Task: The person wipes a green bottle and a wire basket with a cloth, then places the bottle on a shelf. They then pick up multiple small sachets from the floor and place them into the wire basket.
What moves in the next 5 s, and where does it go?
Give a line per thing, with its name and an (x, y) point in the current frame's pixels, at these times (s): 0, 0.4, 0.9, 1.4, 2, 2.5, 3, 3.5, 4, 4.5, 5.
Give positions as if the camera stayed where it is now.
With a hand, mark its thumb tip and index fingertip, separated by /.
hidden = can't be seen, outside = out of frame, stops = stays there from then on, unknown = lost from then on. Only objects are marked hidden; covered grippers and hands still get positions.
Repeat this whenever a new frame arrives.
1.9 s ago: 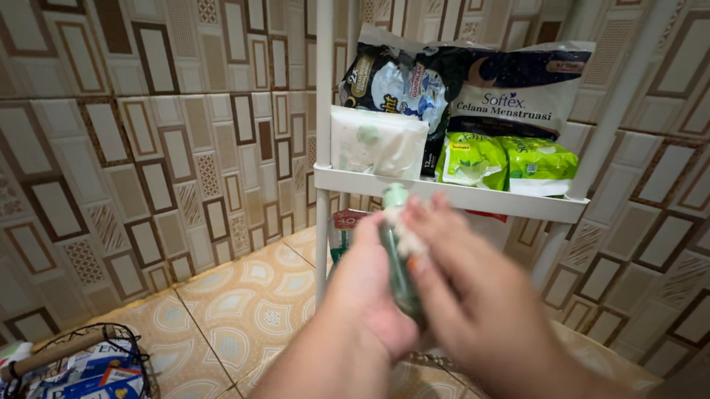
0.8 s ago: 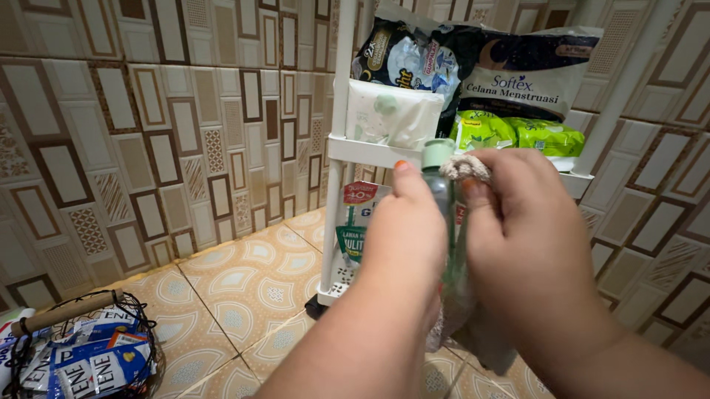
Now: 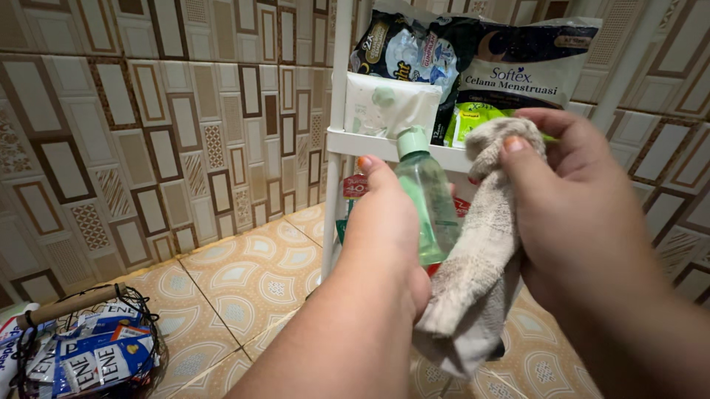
small green bottle: (427, 199) (423, 216) (423, 236) (419, 216) (391, 202) (384, 208) (392, 215) (398, 226) (403, 232) (406, 236) (414, 227)
off-white cloth: (477, 255) (461, 323) (466, 340) (446, 326) (428, 336) (422, 340) (433, 338) (433, 335) (436, 336) (442, 338) (446, 335)
left hand: (364, 157)/(450, 182) (378, 171)/(453, 167) (382, 192)/(446, 194) (385, 176)/(450, 171) (376, 179)/(416, 175) (369, 193)/(409, 185) (397, 179)/(417, 183) (409, 179)/(429, 176) (403, 180)/(425, 182) (397, 193)/(431, 198) (373, 184)/(446, 189)
right hand: (516, 141)/(511, 124) (429, 188)/(421, 141) (435, 217)/(421, 176) (441, 216)/(430, 174) (422, 243)/(407, 195) (420, 250)/(400, 212) (422, 243)/(399, 207) (419, 239)/(397, 200) (428, 234)/(405, 191) (422, 228)/(401, 190) (435, 224)/(413, 184)

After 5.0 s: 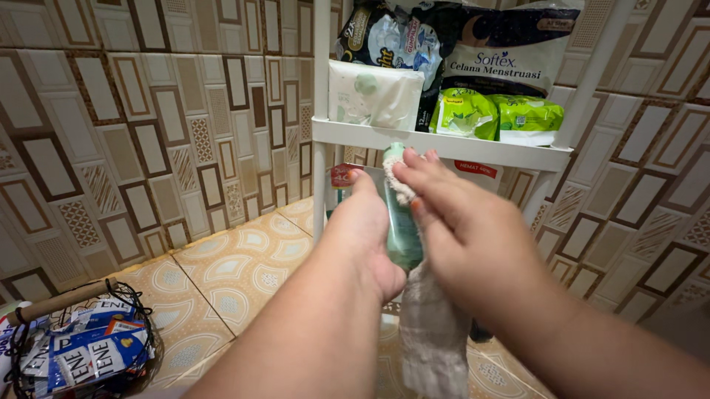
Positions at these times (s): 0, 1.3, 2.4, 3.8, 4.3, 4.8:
small green bottle: (401, 213) (401, 221) (415, 208) (397, 194) (420, 202) (418, 191)
off-white cloth: (433, 316) (434, 320) (426, 298) (405, 313) (417, 294) (419, 294)
left hand: (359, 170)/(432, 173) (387, 144)/(421, 153) (385, 173)/(411, 205) (373, 153)/(420, 180) (409, 160)/(424, 183) (404, 177)/(424, 180)
right hand: (420, 207)/(397, 168) (413, 197)/(398, 167) (433, 177)/(425, 147) (422, 194)/(412, 173) (444, 214)/(448, 183) (428, 219)/(412, 210)

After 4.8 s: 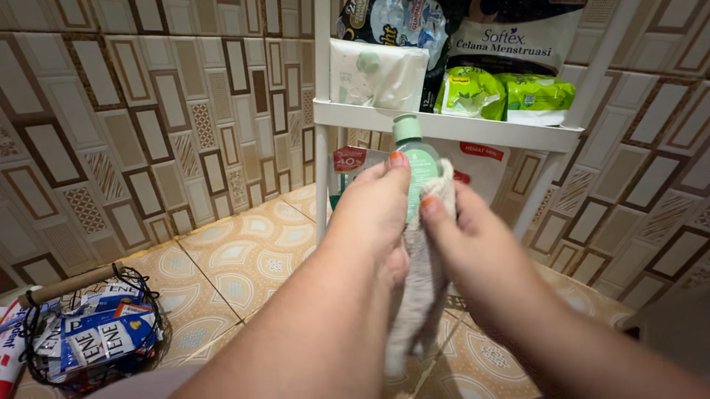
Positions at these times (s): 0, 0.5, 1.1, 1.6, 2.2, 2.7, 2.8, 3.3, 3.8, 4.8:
small green bottle: (418, 172) (422, 176) (424, 177) (425, 171) (435, 180) (435, 196) (438, 166) (426, 195) (418, 226) (398, 212)
off-white cloth: (420, 277) (425, 261) (424, 260) (431, 259) (446, 229) (461, 240) (458, 242) (441, 253) (434, 263) (429, 255)
left hand: (404, 158)/(425, 160) (402, 172)/(424, 183) (412, 167)/(435, 176) (407, 167)/(431, 174) (440, 179)/(440, 171) (435, 175)/(443, 175) (438, 173)/(437, 162) (426, 203)/(427, 190) (419, 216)/(428, 214) (388, 181)/(404, 188)
right hand: (429, 200)/(413, 192) (442, 193)/(419, 191) (433, 184)/(418, 196) (423, 187)/(441, 205) (490, 106)/(451, 118) (453, 140)/(464, 151) (463, 136)/(467, 154) (449, 170)/(438, 186) (450, 176)/(433, 195) (445, 181)/(422, 188)

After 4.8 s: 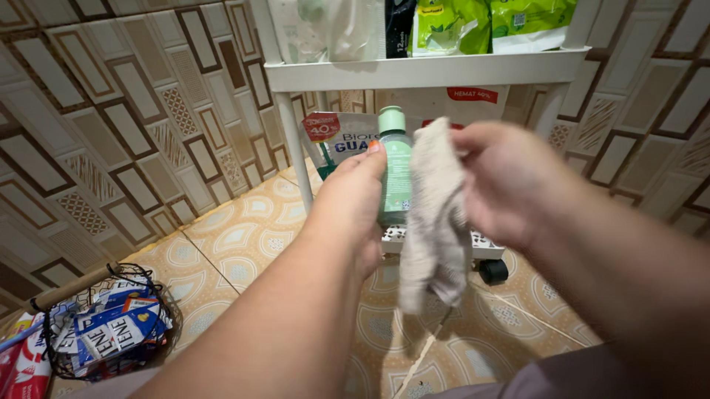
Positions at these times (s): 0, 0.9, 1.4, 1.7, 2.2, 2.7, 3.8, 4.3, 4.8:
small green bottle: (395, 172) (382, 159) (403, 79) (419, 106) (395, 104) (402, 119) (385, 150) (383, 150) (388, 134)
off-white cloth: (435, 216) (423, 263) (425, 212) (433, 250) (429, 234) (427, 244) (392, 229) (396, 237) (420, 215)
left hand: (379, 137)/(400, 144) (413, 130)/(389, 143) (451, 81)/(377, 46) (460, 105)/(399, 76) (390, 92)/(404, 103) (380, 113)/(394, 122) (366, 108)/(391, 121) (355, 115)/(380, 122) (403, 131)/(423, 137)
right hand: (447, 129)/(421, 141) (410, 178)/(396, 167) (431, 136)/(411, 105) (443, 125)/(456, 86) (442, 122)/(415, 108) (428, 143)/(426, 128) (401, 179)/(386, 197) (396, 181)/(388, 191) (419, 141)/(397, 141)

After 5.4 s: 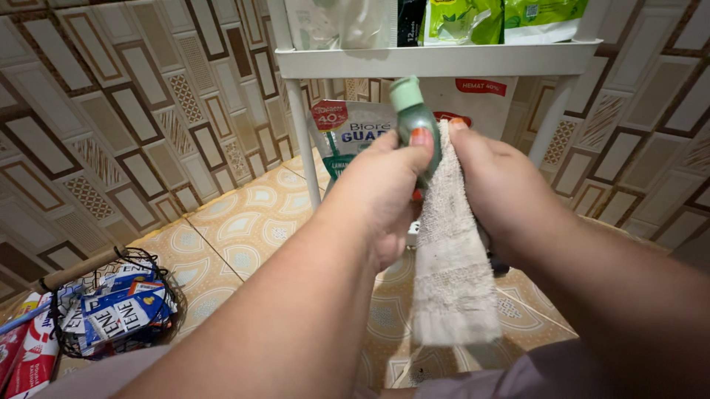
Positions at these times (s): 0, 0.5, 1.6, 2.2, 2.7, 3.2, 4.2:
small green bottle: (418, 133) (425, 141) (438, 134) (433, 139) (413, 116) (406, 118) (416, 134)
off-white cloth: (450, 244) (435, 252) (453, 229) (480, 266) (468, 265) (457, 273) (433, 284)
left hand: (433, 140)/(439, 129) (426, 134)/(443, 128) (434, 140)/(457, 143) (410, 120)/(429, 110) (389, 94)/(409, 85) (377, 89)/(426, 108) (403, 97)/(411, 106)
right hand: (460, 128)/(430, 151) (459, 125)/(424, 165) (490, 96)/(430, 165) (485, 100)/(455, 150) (446, 114)/(461, 96) (434, 127)/(449, 100) (451, 126)/(414, 145)

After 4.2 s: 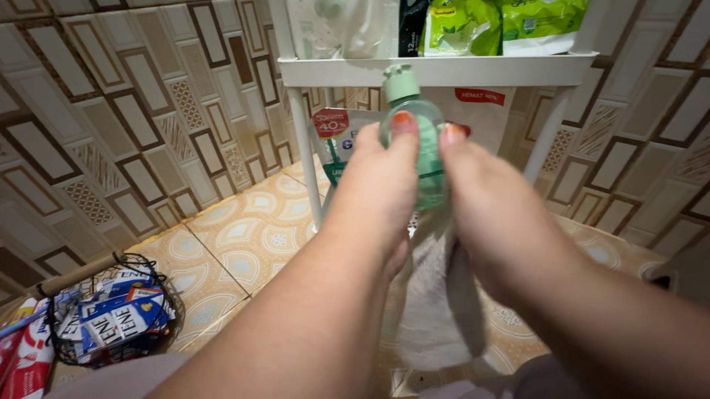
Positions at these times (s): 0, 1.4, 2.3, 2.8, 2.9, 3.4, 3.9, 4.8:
small green bottle: (419, 144) outside hidden hidden hidden hidden outside hidden
off-white cloth: (435, 294) (581, 296) hidden hidden hidden outside outside (474, 119)
left hand: (407, 108)/(414, 116) outside unknown
right hand: (454, 137)/(417, 155) (548, 21)/(481, 51) unknown

